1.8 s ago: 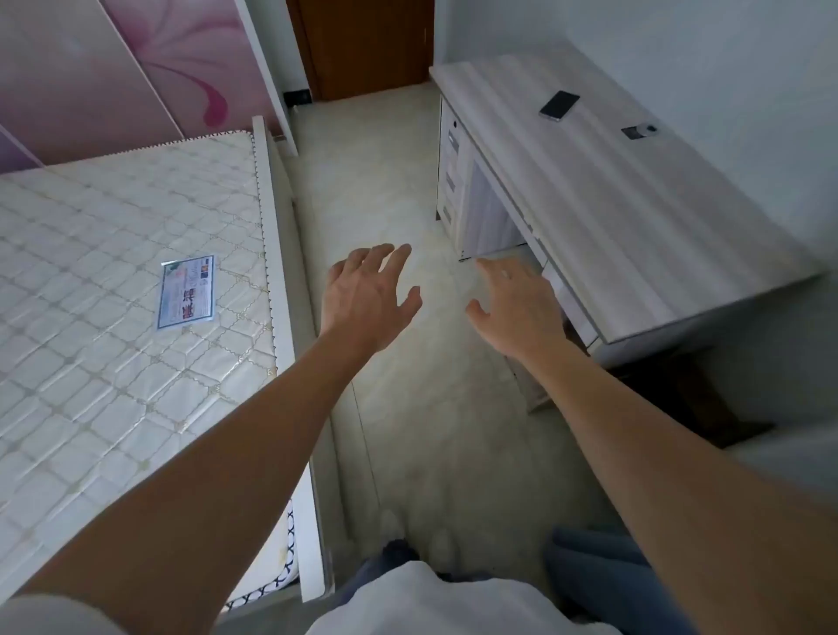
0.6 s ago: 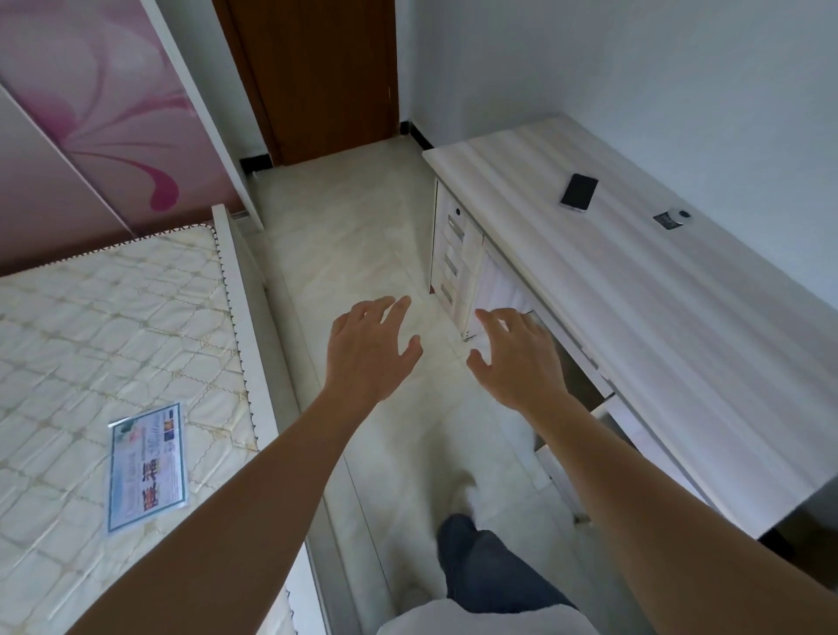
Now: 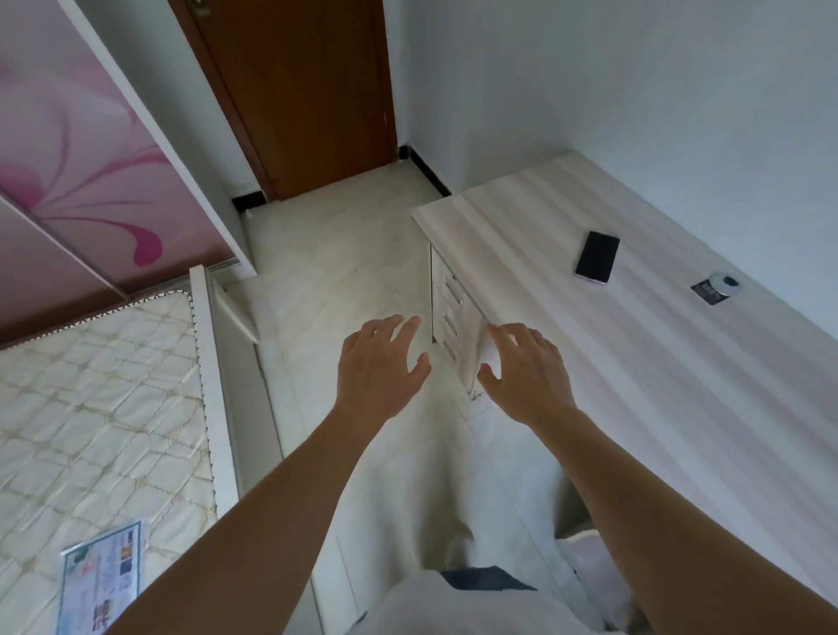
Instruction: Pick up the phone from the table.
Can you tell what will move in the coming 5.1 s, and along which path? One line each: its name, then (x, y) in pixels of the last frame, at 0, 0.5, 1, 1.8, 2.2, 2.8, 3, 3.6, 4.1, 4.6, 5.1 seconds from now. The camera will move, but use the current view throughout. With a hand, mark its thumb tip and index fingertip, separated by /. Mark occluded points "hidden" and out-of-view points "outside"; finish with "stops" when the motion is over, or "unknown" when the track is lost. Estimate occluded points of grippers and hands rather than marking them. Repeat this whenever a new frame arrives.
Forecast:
black smartphone: (597, 257) (597, 257) (597, 257) (597, 257) (604, 256) (611, 269) (613, 278) (637, 249) (635, 238) (620, 252) (604, 240)
left hand: (422, 355)/(410, 323) (490, 277)/(484, 254) (556, 221)/(563, 203) (596, 252)/(585, 237) (614, 262)/(593, 237) (623, 276)/(611, 252) (626, 278)/(616, 263) (654, 244)/(649, 237) (649, 232)/(648, 225) (635, 243)/(637, 238) (618, 229)/(611, 224)
right hand: (485, 369)/(493, 332) (538, 297)/(552, 271) (609, 254)/(632, 239) (632, 296)/(653, 290) (620, 304)/(645, 294) (623, 300)/(648, 301) (625, 299)/(647, 302) (661, 260)/(667, 265) (653, 243)/(636, 248) (621, 261)/(613, 261) (613, 250)/(602, 254)

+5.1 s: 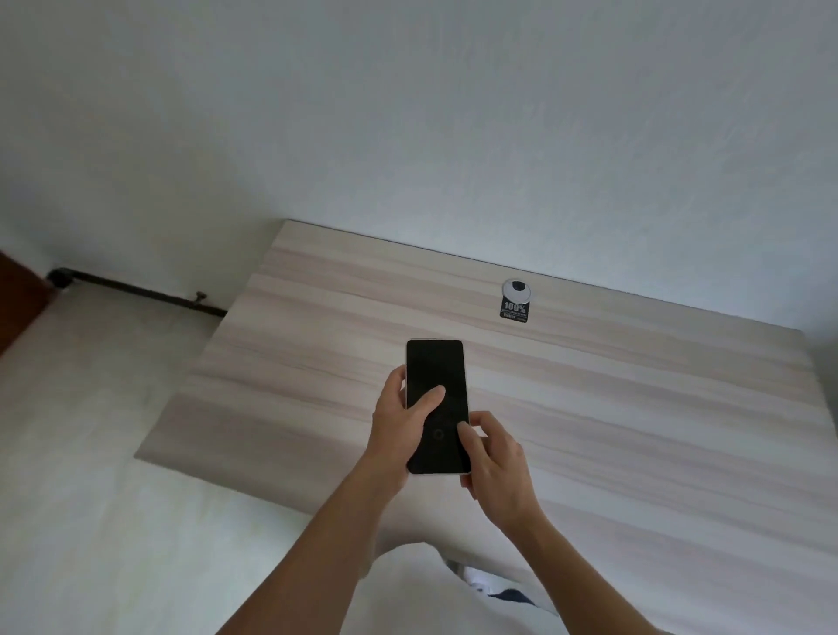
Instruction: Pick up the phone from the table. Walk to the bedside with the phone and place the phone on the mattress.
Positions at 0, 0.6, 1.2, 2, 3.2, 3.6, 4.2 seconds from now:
black smartphone: (437, 406) (286, 597) outside outside outside hidden hidden
left hand: (443, 387)/(426, 371) (280, 570)/(254, 566) outside outside outside unknown
right hand: (462, 426)/(452, 432) (326, 582)/(323, 599) outside outside outside unknown

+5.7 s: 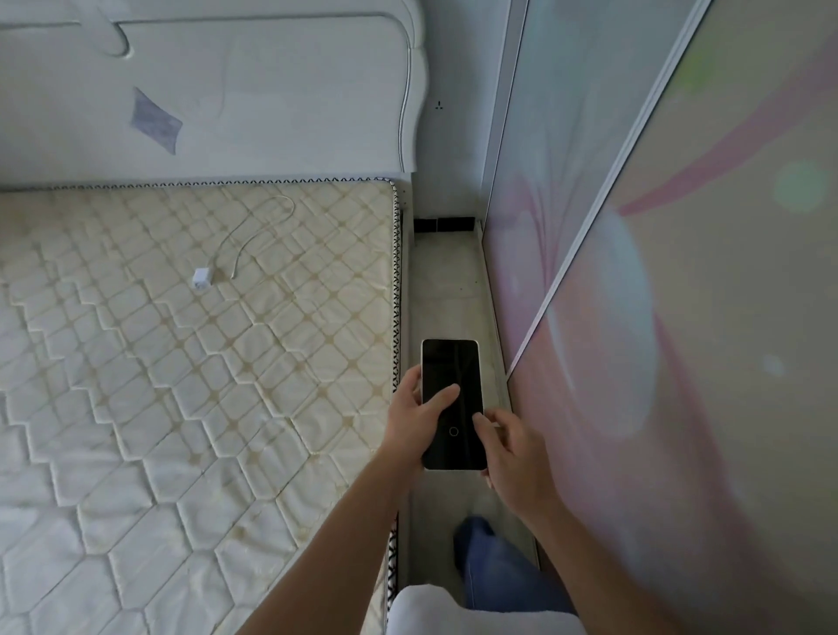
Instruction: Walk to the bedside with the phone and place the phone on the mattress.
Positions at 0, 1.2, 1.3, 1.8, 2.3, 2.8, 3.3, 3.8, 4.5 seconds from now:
black smartphone: (453, 403) (453, 148) (446, 133) (414, 87) (374, 69) (326, 68) (296, 112) (296, 185) (304, 238)
left hand: (456, 391)/(447, 377) (455, 144)/(449, 142) (448, 129)/(442, 127) (416, 85)/(411, 83) (374, 65)/(368, 66) (324, 63)/(314, 65) (295, 110)/(286, 115) (294, 182)/(288, 189) (301, 237)/(297, 241)
right hand: (479, 420)/(470, 431) (466, 152)/(463, 154) (459, 135)/(455, 137) (429, 90)/(425, 98) (387, 64)/(389, 73) (334, 60)/(343, 66) (302, 102)/(306, 105) (300, 174)/(300, 180) (329, 227)/(316, 226)

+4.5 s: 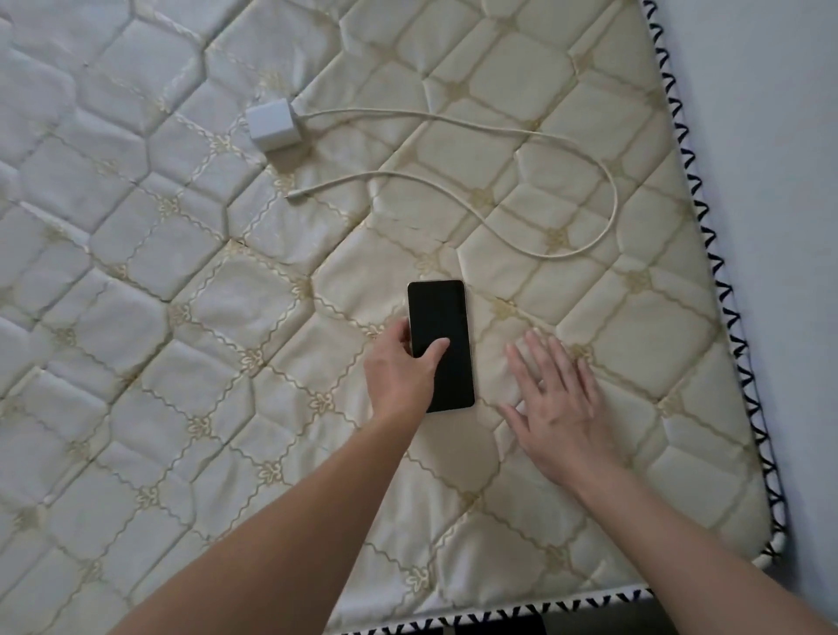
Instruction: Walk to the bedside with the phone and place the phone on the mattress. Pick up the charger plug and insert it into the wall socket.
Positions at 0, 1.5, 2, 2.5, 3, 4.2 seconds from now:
black smartphone: (441, 344) (443, 327) stops
white charger plug: (272, 126) (264, 126) (292, 139) (508, 239) outside outside
white charging cable: (609, 181) (609, 181) (421, 102) (598, 137) outside outside
left hand: (443, 336)/(425, 329) (331, 322)/(304, 266) (331, 322)/(306, 269) (329, 312)/(302, 259) (628, 432)/(643, 335) unknown
right hand: (505, 404)/(516, 350) (278, 159)/(261, 103) (300, 160)/(295, 112) (474, 275)/(502, 257) outside outside

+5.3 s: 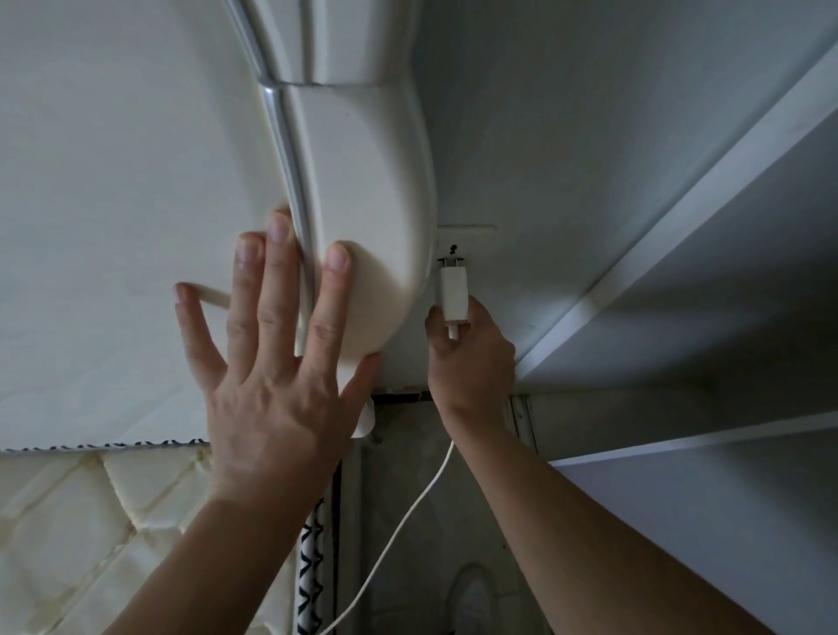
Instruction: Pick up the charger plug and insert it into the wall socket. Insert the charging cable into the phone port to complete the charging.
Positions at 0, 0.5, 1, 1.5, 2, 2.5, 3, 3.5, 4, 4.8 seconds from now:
white charging cable: (386, 550) (397, 540) (390, 516) (396, 515) (390, 522) (339, 586) stops
left hand: (367, 347)/(314, 247) (366, 345)/(321, 248) (363, 349)/(324, 253) (359, 351)/(327, 255) (376, 403)/(328, 256) unknown
right hand: (444, 308)/(449, 315) (440, 300)/(454, 279) (442, 294)/(448, 279) (442, 291)/(442, 282) (429, 297)/(445, 287) (584, 396)/(579, 231) unknown

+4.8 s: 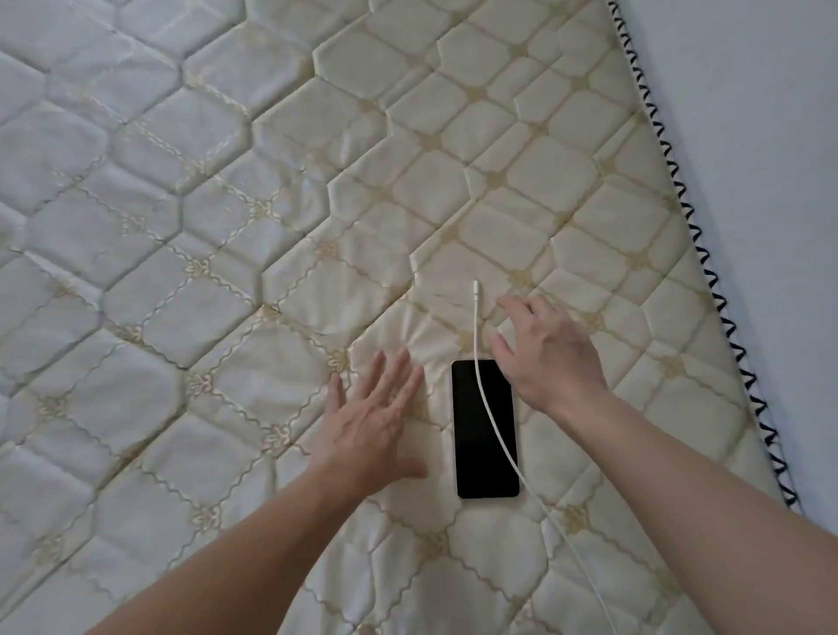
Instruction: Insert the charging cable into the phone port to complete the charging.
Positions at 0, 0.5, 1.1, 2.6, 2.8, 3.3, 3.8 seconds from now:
black smartphone: (484, 428) (484, 428) (484, 428) (491, 431) (493, 431) (499, 403) (493, 386)
white charging cable: (540, 501) (523, 495) (497, 582) (604, 621) (598, 615) (594, 614) (589, 607)
left hand: (432, 462)/(420, 356) (430, 465)/(418, 360) (464, 442)/(457, 358) (502, 457)/(515, 372) (503, 457)/(517, 372) (507, 432)/(534, 337) (502, 413)/(464, 308)
right hand: (494, 334)/(503, 312) (478, 301)/(488, 305) (527, 495)/(532, 508) (490, 523)/(495, 538) (491, 519)/(494, 536) (488, 490)/(491, 508) (482, 472)/(489, 487)

